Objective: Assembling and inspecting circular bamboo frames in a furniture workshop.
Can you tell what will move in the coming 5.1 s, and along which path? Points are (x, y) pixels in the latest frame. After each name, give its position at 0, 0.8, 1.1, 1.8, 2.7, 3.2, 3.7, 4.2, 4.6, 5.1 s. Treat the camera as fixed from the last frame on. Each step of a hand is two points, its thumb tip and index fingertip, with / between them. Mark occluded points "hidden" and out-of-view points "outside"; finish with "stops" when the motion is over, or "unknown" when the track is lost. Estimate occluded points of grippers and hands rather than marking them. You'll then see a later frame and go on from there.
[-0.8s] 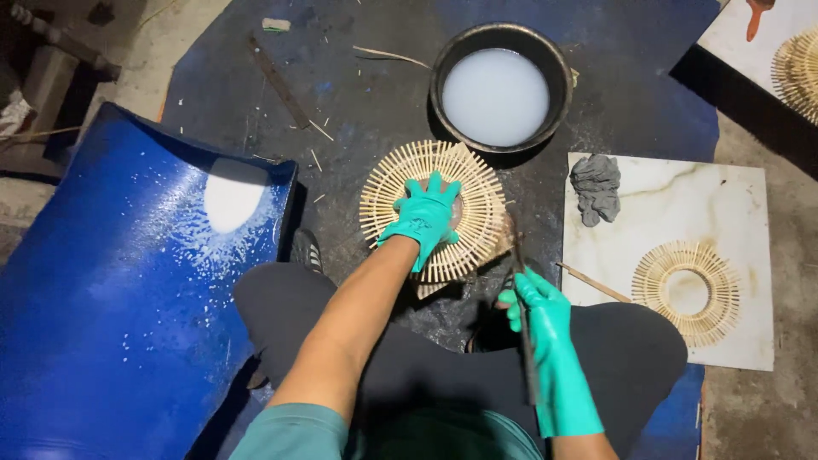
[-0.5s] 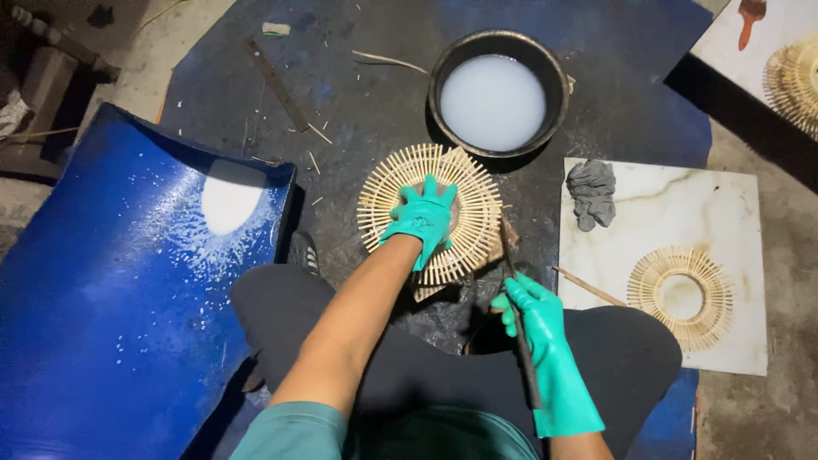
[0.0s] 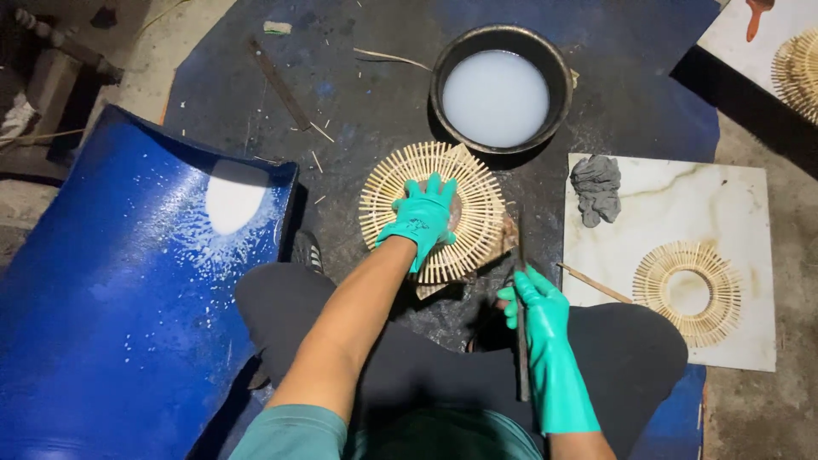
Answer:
circular bamboo spoke frame: (432, 212) (430, 212) (433, 214) (430, 209) (431, 208) (431, 207) (429, 206) (424, 194) (413, 203) (352, 163)
long dark metal knife: (520, 307) (522, 311) (526, 309) (522, 304) (520, 309) (521, 305) (514, 302) (529, 238) (474, 174) (595, 175)
left hand: (450, 246)/(455, 190) (451, 244)/(452, 185) (446, 248)/(452, 185) (442, 244)/(436, 182) (426, 232)/(410, 188) (424, 227)/(410, 194) (425, 227)/(411, 195) (370, 218)/(358, 207) (376, 221)/(377, 214) (320, 237)/(317, 225)
right hand: (517, 279)/(518, 269) (518, 277)/(515, 268) (515, 278)/(515, 269) (516, 273)/(517, 265) (516, 272)/(514, 263) (514, 272)/(513, 262) (506, 268)/(508, 258) (529, 227)/(521, 222) (461, 178)/(464, 168) (584, 172)/(593, 170)

